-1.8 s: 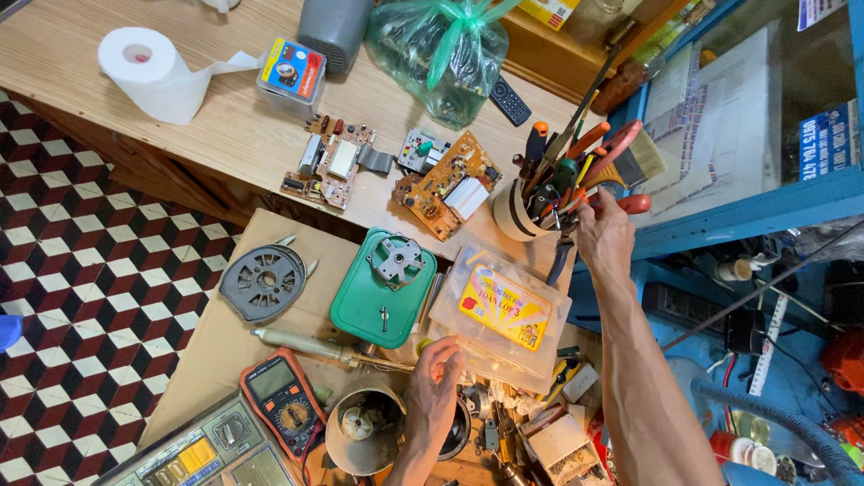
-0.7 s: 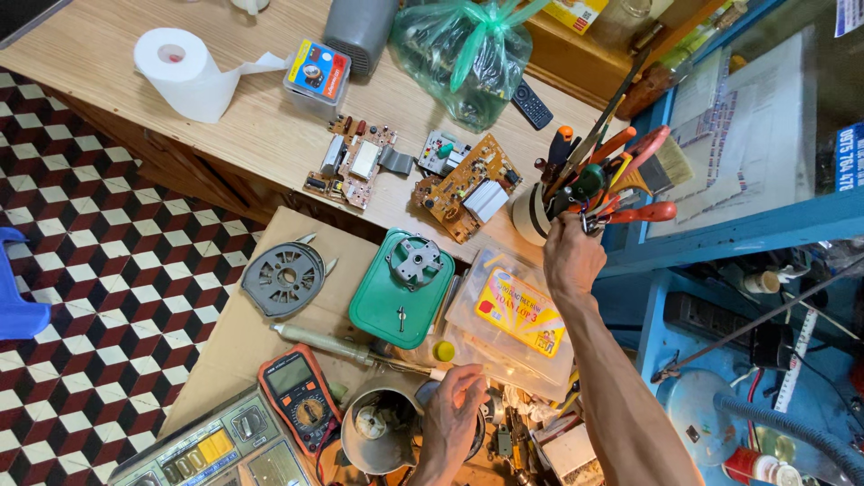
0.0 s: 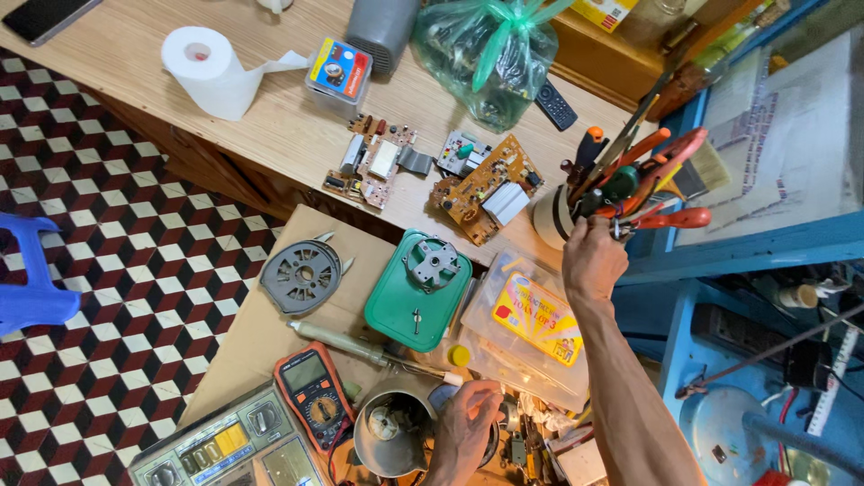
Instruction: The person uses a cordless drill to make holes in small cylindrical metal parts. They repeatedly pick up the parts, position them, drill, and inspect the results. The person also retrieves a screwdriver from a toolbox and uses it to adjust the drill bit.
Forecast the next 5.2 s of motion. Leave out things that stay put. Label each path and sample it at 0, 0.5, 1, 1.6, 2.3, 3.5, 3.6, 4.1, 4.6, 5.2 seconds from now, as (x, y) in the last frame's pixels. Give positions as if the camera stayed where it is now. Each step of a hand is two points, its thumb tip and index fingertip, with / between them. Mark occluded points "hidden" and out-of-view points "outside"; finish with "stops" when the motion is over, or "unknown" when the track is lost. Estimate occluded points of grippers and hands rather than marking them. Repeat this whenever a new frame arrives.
thin metal punch: hidden hidden (598, 220) (578, 257) (526, 397) outside outside outside outside outside
left hand: (494, 392)/(492, 387) (500, 405)/(495, 398) (501, 403)/(497, 399) (497, 374)/(498, 362) (525, 407)/(529, 378) outside outside outside outside outside
right hand: (581, 220)/(586, 225) (594, 214)/(597, 217) (585, 233)/(591, 236) (601, 268)/(597, 273) (570, 431)/(558, 425) outside outside outside outside outside

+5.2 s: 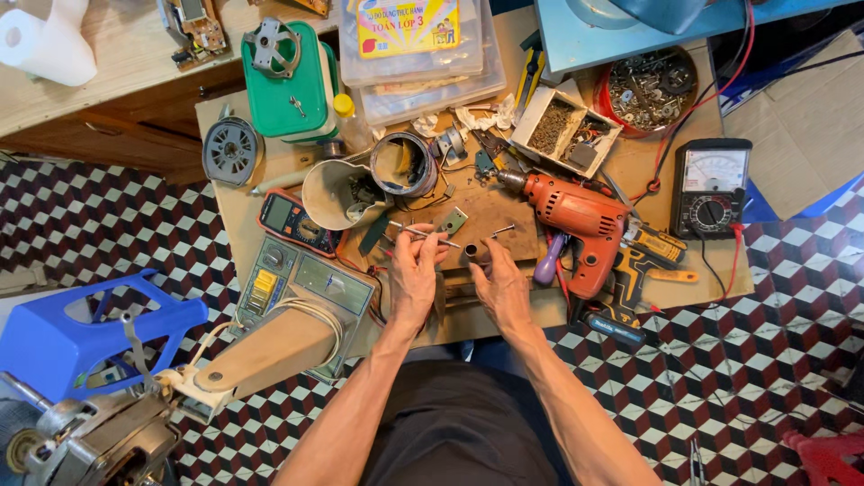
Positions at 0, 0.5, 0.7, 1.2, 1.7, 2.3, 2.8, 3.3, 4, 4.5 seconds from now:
thin metal punch: (429, 236) (440, 197) (451, 189) (469, 184) (470, 210) (464, 219) (463, 216) (465, 216) (471, 218) (473, 215)
small cylindrical metal part: (471, 251) (501, 210) (488, 211) (485, 216) (480, 218) stops
left hand: (430, 237)/(430, 230) (445, 198)/(444, 193) (454, 187)/(453, 183) (478, 188)/(476, 182) (476, 210)/(474, 205) (470, 217)/(466, 210) (471, 216)/(468, 209) (471, 215)/(472, 209) (476, 219)/(478, 211) (477, 219)/(479, 210)
right hand: (473, 267)/(486, 241) (497, 210)/(505, 201) (488, 216)/(495, 203) (487, 219)/(490, 204) (484, 218)/(489, 200) (481, 224)/(484, 207) (480, 225)/(485, 208) (481, 225)/(485, 207) (489, 230)/(499, 202) (469, 305)/(464, 292)

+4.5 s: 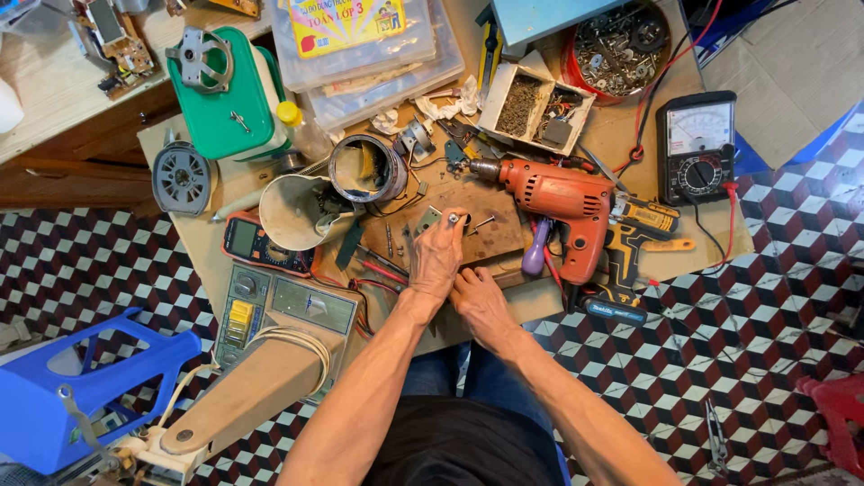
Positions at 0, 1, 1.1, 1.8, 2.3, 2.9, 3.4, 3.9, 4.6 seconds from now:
thin metal punch: (454, 219) hidden hidden hidden hidden hidden (379, 240) (385, 261) (411, 247)
small cylindrical metal part: (466, 219) (466, 219) (466, 219) (466, 219) (466, 219) (466, 219) (466, 219) (466, 219) (500, 164)
wooden-handled hammer: hidden (484, 229) (468, 226) (469, 226) (475, 223) (470, 228) (514, 329) (509, 275) (509, 275)
left hand: (458, 222)/(459, 212) (458, 222)/(455, 217) (455, 225)/(454, 217) (456, 223)/(456, 226) (454, 228)/(455, 220) (453, 227)/(454, 219) (390, 254)/(390, 255) (387, 278)/(381, 283) (473, 151)/(492, 148)
right hand: (462, 309)/(456, 296) (470, 255)/(476, 230) (464, 249)/(469, 221) (468, 250)/(472, 227) (464, 247)/(467, 223) (465, 252)/(471, 239) (475, 331)/(467, 311) (458, 244)/(471, 215) (490, 170)/(493, 121)

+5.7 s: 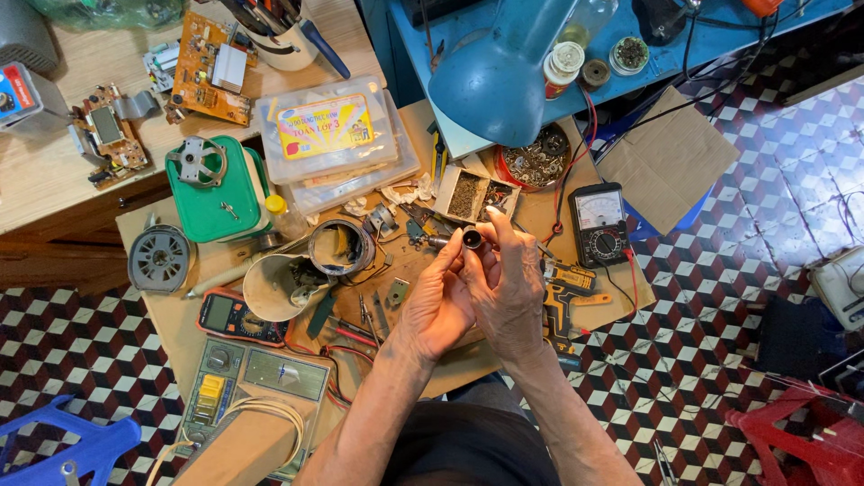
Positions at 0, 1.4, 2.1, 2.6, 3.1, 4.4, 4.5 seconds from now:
small cylindrical metal part: (473, 239) (462, 266) (421, 285) (415, 293) (409, 292) (413, 300) (413, 299)
left hand: (453, 235)/(475, 239) (445, 261)/(465, 256) (407, 282)/(426, 284) (401, 287)/(411, 288) (417, 290)/(401, 280) (418, 298)/(403, 288) (419, 297)/(404, 286)
right hand: (469, 250)/(495, 211) (458, 273)/(477, 235) (423, 288)/(432, 263) (421, 295)/(426, 275) (428, 286)/(425, 274) stops

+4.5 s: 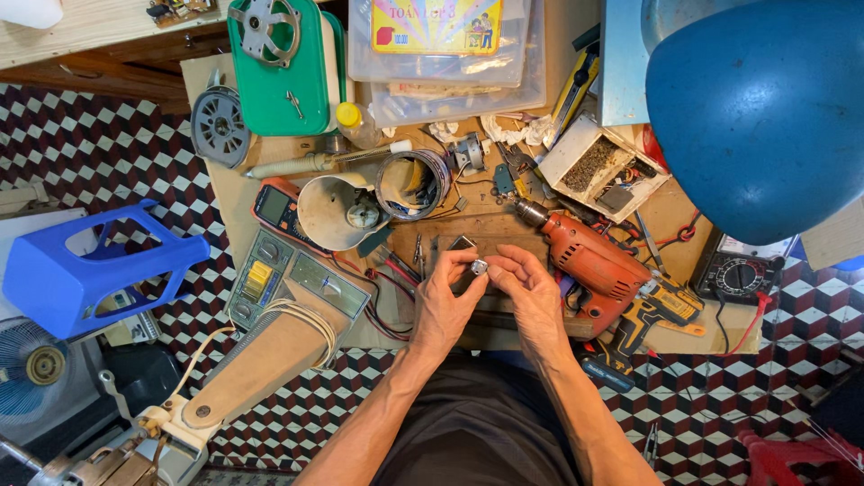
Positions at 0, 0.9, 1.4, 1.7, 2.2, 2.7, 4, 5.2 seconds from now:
small cylindrical metal part: (478, 267) (348, 292) (365, 327) (391, 343) (395, 347) (397, 343) (451, 335) (455, 316)
left hand: (486, 277)/(471, 256) (357, 296)/(350, 279) (376, 335)/(366, 316) (398, 352)/(385, 333) (405, 357)/(394, 337) (407, 353)/(398, 333) (458, 344)/(453, 323) (467, 324)/(456, 306)
right hand: (495, 269)/(498, 249) (540, 293)/(537, 270) (514, 354)/(511, 333) (500, 382)/(501, 357) (496, 392)/(500, 365) (493, 386)/(495, 359) (578, 385)/(575, 360) (602, 309)/(613, 290)

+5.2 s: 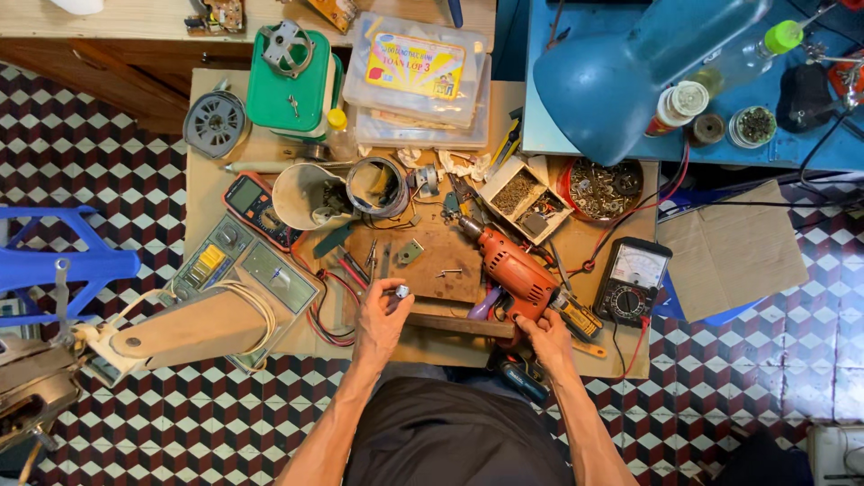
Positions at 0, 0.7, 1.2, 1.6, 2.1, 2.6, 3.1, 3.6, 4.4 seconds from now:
small cylindrical metal part: (401, 292) (429, 254) (415, 263) (413, 271) (432, 269) (580, 323) (699, 372) (701, 359) (734, 331)
brown cardboard sheet: (729, 250) (729, 250) (729, 250) (729, 250) (729, 250) (729, 250) (729, 250) (768, 247) outside
blue plastic stool: (709, 313) (709, 313) (709, 313) (709, 313) (709, 313) (709, 313) (709, 313) (747, 311) (799, 339)
left hand: (410, 298)/(402, 285) (436, 264)/(431, 249) (422, 269)/(417, 255) (420, 273)/(415, 262) (438, 275)/(429, 260) (588, 335)/(575, 320) (713, 382)/(692, 369) (711, 365)/(694, 360) (744, 337)/(725, 329)
right hand: (520, 317)/(530, 308) (546, 254)/(548, 245) (539, 261)/(548, 252) (555, 263)/(565, 256) (518, 318)/(524, 311) (618, 399)/(618, 393) (754, 425)/(731, 422) (749, 293)/(725, 292) (860, 396)/(857, 393)

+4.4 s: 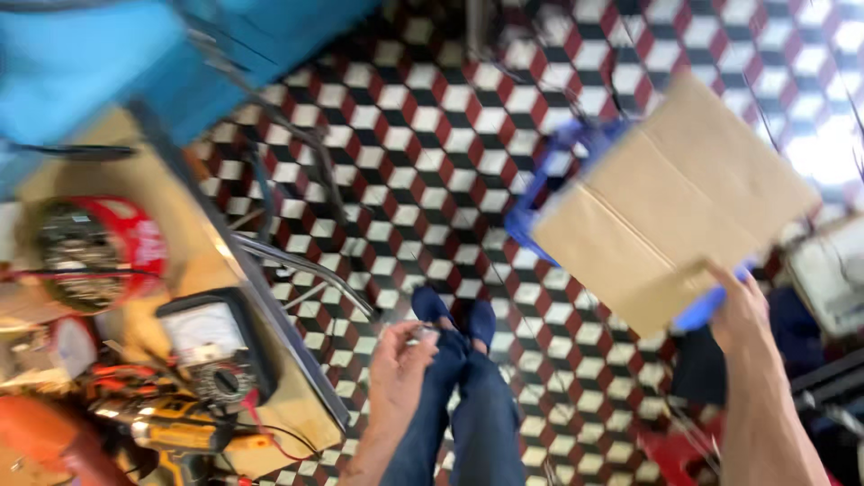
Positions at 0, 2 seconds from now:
small cylindrical metal part: (423, 332) (325, 98)
blue plastic stool: (607, 223) (450, 143)
left hand: (429, 341)/(419, 329) (330, 101)/(319, 96)
right hand: (713, 264)/(717, 254) (375, 52)/(362, 20)

